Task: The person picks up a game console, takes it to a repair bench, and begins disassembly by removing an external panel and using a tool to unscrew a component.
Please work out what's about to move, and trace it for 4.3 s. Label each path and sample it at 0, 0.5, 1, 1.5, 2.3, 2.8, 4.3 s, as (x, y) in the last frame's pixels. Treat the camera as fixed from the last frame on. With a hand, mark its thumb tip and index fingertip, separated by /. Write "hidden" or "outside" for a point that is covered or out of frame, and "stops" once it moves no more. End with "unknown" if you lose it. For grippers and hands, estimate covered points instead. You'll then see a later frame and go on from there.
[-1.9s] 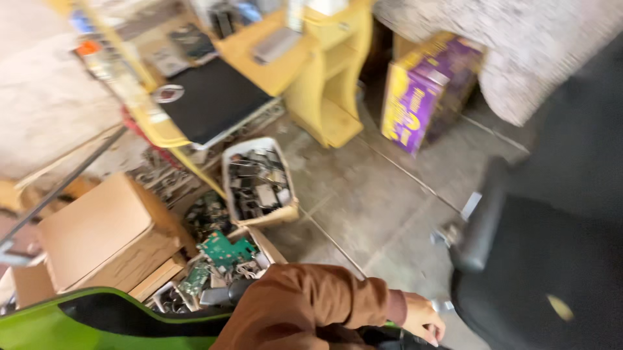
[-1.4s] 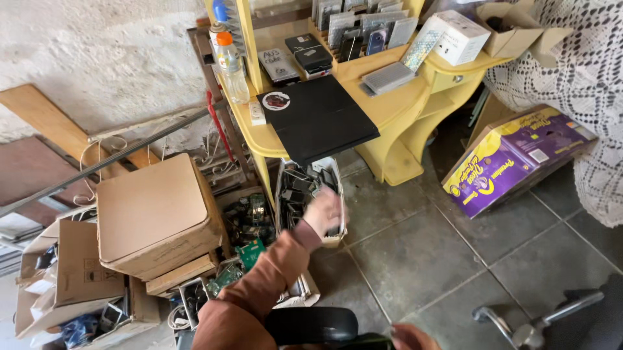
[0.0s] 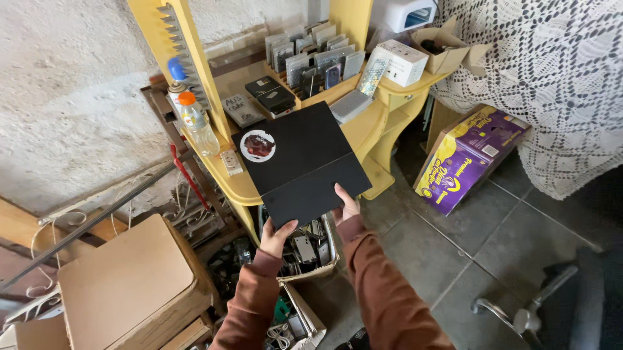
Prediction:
black game console: (302, 163) (438, 215) outside outside outside outside outside
left hand: (302, 222)/(290, 207) (308, 186)/(364, 177) outside outside outside outside unknown
right hand: (334, 185)/(343, 188) (496, 278)/(482, 258) outside outside unknown

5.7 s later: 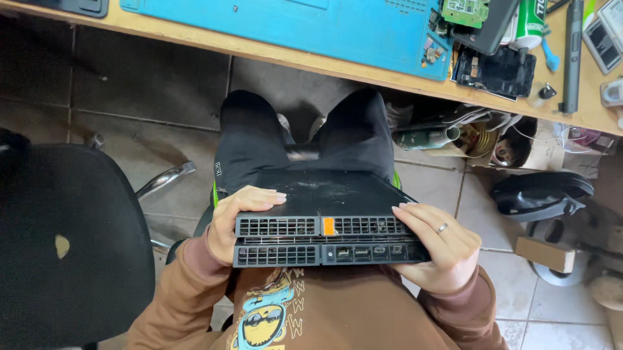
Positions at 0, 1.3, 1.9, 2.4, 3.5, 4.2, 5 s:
black game console: (329, 222) (393, 254) (337, 259) stops
dark blue screwdriver bit holder: hidden hidden (559, 99) (373, 144) (398, 48) stops
grey electric screwdriver: (573, 53) (573, 53) (573, 53) (573, 53) (573, 53) (573, 53) (459, 111)
left hand: (276, 247)/(272, 213) (322, 225)/(329, 227) (359, 194)/(372, 177) (363, 158)/(364, 145) (359, 149)/(348, 124) (349, 135)/(350, 142) (332, 109)/(346, 110)
right hand: (383, 251)/(398, 216) outside (559, 130)/(561, 126) (377, 157)/(379, 152) (386, 67)/(391, 69) (416, 109)/(427, 102) (462, 119)/(464, 100)

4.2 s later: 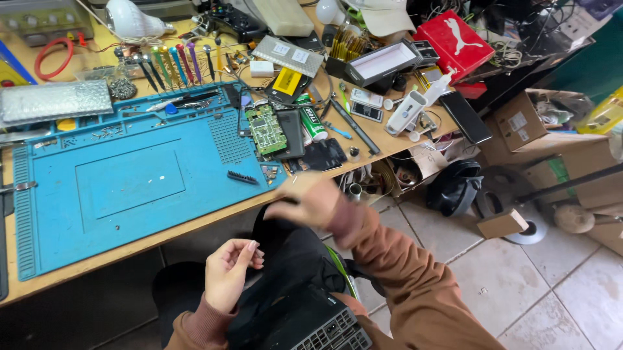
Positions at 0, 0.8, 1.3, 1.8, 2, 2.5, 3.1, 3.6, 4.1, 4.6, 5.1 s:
black game console: (307, 324) (307, 324) (307, 324) (307, 324) (307, 324) (307, 324) (307, 324) outside outside outside outside
grey electric screwdriver: (354, 125) (300, 194) (281, 227) (290, 219) (278, 225) (253, 238) (279, 219) (286, 212) (301, 228) (305, 296) (295, 300)
left hand: (252, 248)/(258, 252) (222, 242)/(234, 235) (201, 230)/(204, 231) (204, 191)/(205, 177) (189, 203)/(199, 195) (201, 217)/(205, 218) (212, 256)/(213, 230) outside outside outside outside
right hand: (273, 209)/(282, 198) (301, 199)/(296, 188) (279, 236)/(275, 228) (285, 227)/(281, 216) (272, 232)/(267, 221) (249, 244)/(243, 233) (287, 221)/(287, 218) (282, 219)/(279, 231) (296, 247)/(282, 250) (288, 348)/(279, 347) outside

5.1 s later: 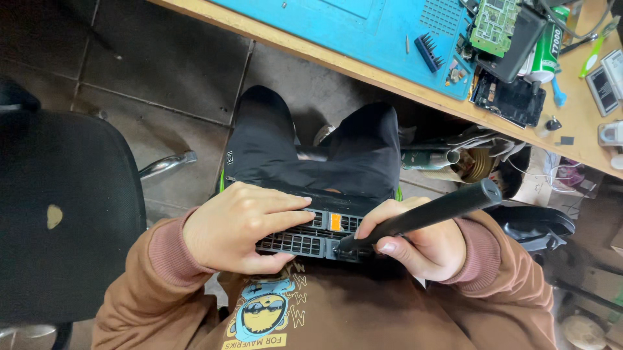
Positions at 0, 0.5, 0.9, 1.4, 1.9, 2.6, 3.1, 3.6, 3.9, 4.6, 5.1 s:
black game console: (321, 226) (323, 220) (322, 220) (324, 222) (324, 222) (323, 243) (318, 222) (366, 224) stops
grey electric screwdriver: (424, 216) (414, 231) (412, 227) (414, 232) (407, 233) (407, 292) (411, 297) (476, 208) (467, 188) stops
small console screw: (336, 254) (338, 243) (339, 242) hidden hidden hidden hidden (327, 163) outside hidden hidden
left hand: (294, 260)/(312, 221) (296, 253)/(312, 217) (297, 250)/(312, 220) (297, 250)/(312, 219) (297, 253)/(313, 221) (293, 280)/(320, 246) (343, 270)/(333, 263) (329, 163)/(328, 163) outside outside outside
right hand: (386, 249)/(363, 241) (375, 261)/(351, 251) (376, 256)/(363, 251) (374, 259)/(361, 253) (379, 256)/(358, 253) (394, 308)/(359, 293) (389, 305)/(361, 296) (428, 229)/(429, 218) (427, 204)/(429, 194) (426, 199)/(430, 190) (429, 198)/(433, 189)

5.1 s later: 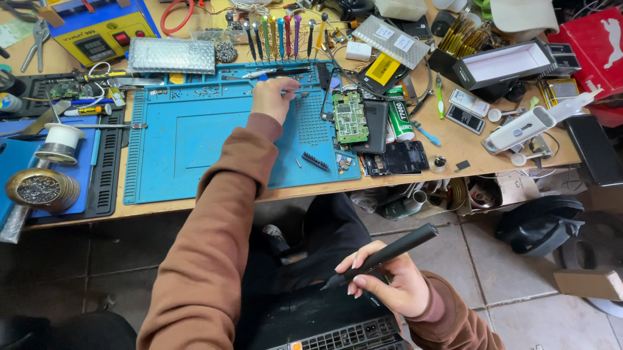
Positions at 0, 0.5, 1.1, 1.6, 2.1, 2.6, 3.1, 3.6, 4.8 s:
grey electric screwdriver: (384, 256) (384, 220) (306, 66) (301, 85) (302, 85) (311, 73) (311, 71) (318, 67) (310, 70)
left hand: (294, 91)/(305, 85) (274, 237)/(273, 230) (267, 195)/(264, 198) (306, 107)/(296, 104) (299, 102)/(299, 104) (299, 96)/(302, 88) (301, 103)/(302, 83) (303, 105)/(303, 88) (244, 81)/(233, 81)
right hand: (359, 281)/(359, 272) (371, 255)/(360, 236) (307, 96)/(311, 88) (308, 100)/(312, 96) (309, 97)/(312, 91) (317, 88)/(320, 79) (317, 87)/(320, 78) (321, 84)/(326, 78) (309, 91)/(313, 79)

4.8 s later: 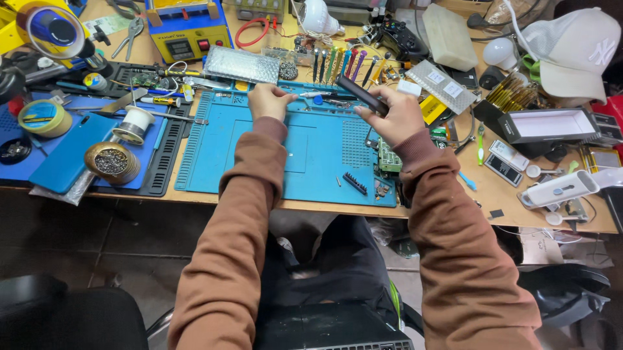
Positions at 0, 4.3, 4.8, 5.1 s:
grey electric screwdriver: (365, 97) (320, 142) stops
right hand: (360, 115)/(365, 105) outside (607, 210)/(615, 211) outside

